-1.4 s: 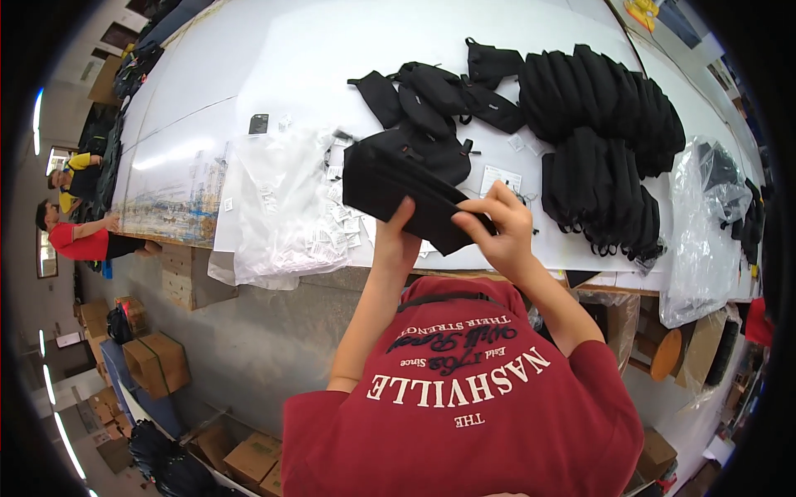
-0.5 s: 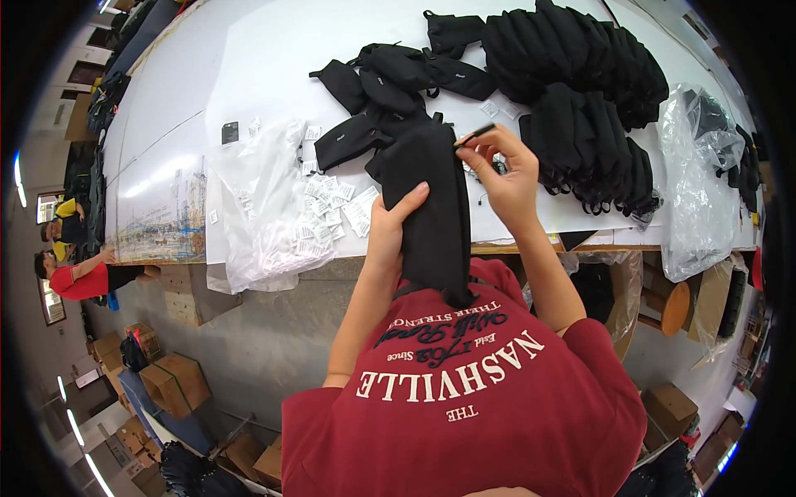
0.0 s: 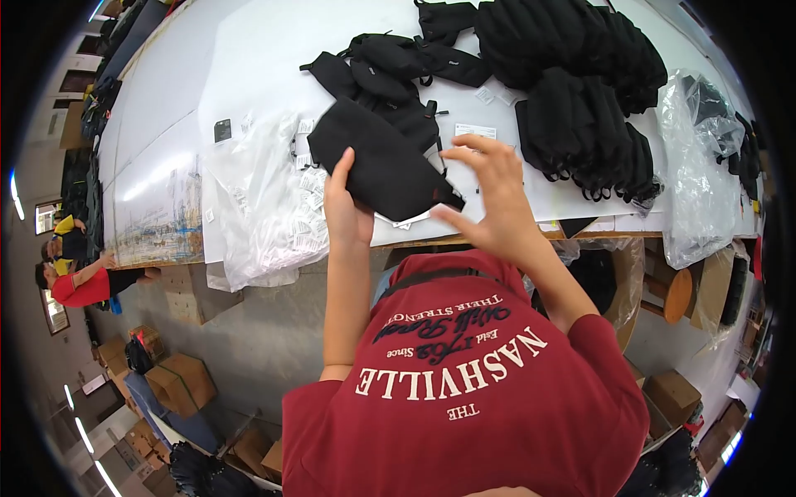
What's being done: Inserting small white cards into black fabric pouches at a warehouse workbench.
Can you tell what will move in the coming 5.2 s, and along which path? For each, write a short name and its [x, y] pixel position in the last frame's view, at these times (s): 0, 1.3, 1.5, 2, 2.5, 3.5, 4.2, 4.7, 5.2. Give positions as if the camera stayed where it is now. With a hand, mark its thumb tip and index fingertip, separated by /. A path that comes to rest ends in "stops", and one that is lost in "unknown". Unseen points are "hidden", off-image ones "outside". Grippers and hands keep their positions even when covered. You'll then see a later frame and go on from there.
black fabric zip pouch: [383, 162] [394, 97] stops
black and white hang tag: hidden hidden hidden [393, 197] [404, 198] [440, 202] [429, 208] [429, 218] [429, 181]
thin black tag string: hidden hidden hidden [433, 157] [505, 134] [470, 181] [453, 187] [445, 189] [443, 177]
left hand: [349, 149]/[362, 137] [394, 210]/[370, 189] [384, 205]/[371, 196] [391, 208]/[380, 197] [374, 205]/[369, 198] [450, 196]/[447, 188] [437, 204]/[435, 193] [428, 182]/[437, 187] [395, 133]/[394, 138]
right hand: [449, 192]/[450, 157] [522, 129]/[524, 126] [437, 157]/[438, 153] [431, 161]/[433, 163] [521, 116]/[521, 118] [469, 188]/[478, 181] [457, 195]/[464, 191] [449, 194]/[454, 191] [436, 166]/[439, 174]

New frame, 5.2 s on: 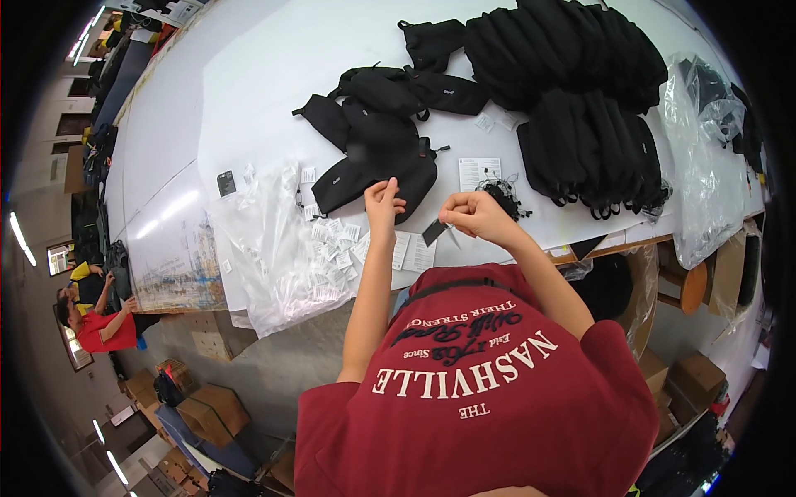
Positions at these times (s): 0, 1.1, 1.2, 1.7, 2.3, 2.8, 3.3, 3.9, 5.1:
black fabric zip pouch: [342, 184] [342, 184] [342, 184] [342, 184] [342, 184] [342, 184] [342, 184] [342, 184] [394, 208]
black and white hang tag: [434, 231] [445, 232] [441, 231] [435, 247] [426, 260] [407, 243] [411, 239] [417, 235] [457, 254]
thin black tag string: [448, 226] [428, 222] [430, 220] [429, 228] [427, 237] [403, 239] [403, 245] [422, 247] hidden
left hand: [395, 178]/[395, 181] [429, 230]/[423, 225] [429, 230]/[425, 226] [425, 229]/[426, 227] [424, 238]/[424, 236] [397, 244]/[391, 234] [397, 251]/[395, 249] [417, 252]/[416, 252] [431, 261]/[428, 251]
right hand: [440, 216]/[444, 222] [442, 220]/[437, 217] [437, 225]/[435, 222] [434, 244]/[438, 237] [430, 250]/[433, 248] [411, 244]/[411, 240] [416, 248]/[415, 243] [429, 237]/[429, 235] [417, 218]/[415, 204]

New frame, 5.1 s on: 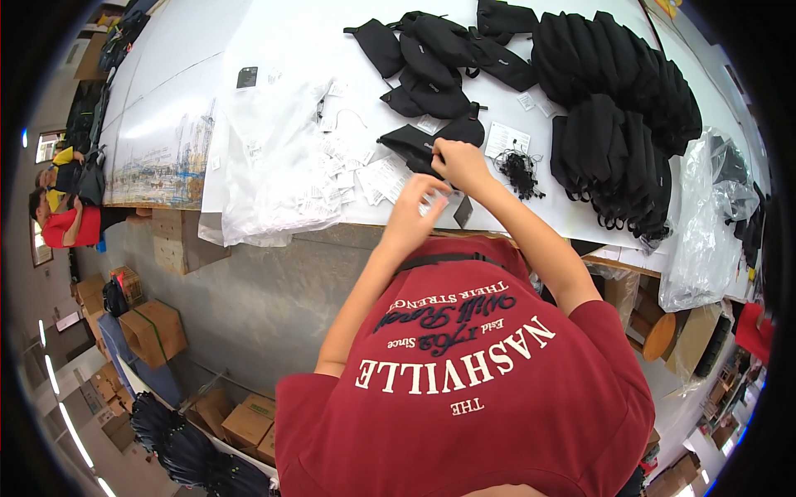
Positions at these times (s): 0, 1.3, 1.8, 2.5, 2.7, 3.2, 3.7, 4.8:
black fabric zip pouch: [414, 148] [378, 241] [371, 195] [382, 221] [369, 209] [388, 193] [404, 189] [449, 192]
black and white hang tag: [463, 211] hidden hidden [426, 203] hidden hidden hidden hidden
small white sachet: hidden hidden hidden [384, 143] [380, 197] hidden hidden hidden
left hand: [443, 203]/[444, 191] [380, 263]/[373, 254] [378, 221]/[374, 210] [382, 247]/[376, 237] [382, 231]/[376, 219] [378, 219]/[374, 208] [390, 212]/[387, 202] [444, 211]/[441, 199]
right hand: [434, 164]/[436, 150] [373, 154]/[380, 146] [396, 186]/[395, 175] [388, 148]/[392, 141] [384, 200]/[380, 186] [432, 206]/[427, 183] [523, 155]/[506, 165] [458, 205]/[476, 197]

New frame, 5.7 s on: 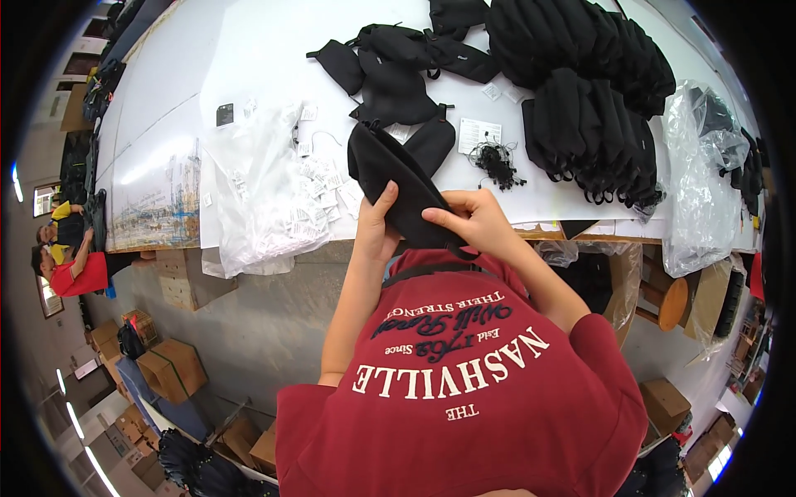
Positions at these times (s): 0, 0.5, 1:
black fabric zip pouch: [400, 186] [420, 205] [409, 205]
left hand: [399, 183]/[398, 167] [420, 187]/[422, 175] [403, 181]/[413, 165]
right hand: [430, 216]/[438, 219] [442, 141]/[444, 133] [439, 162]/[445, 156]

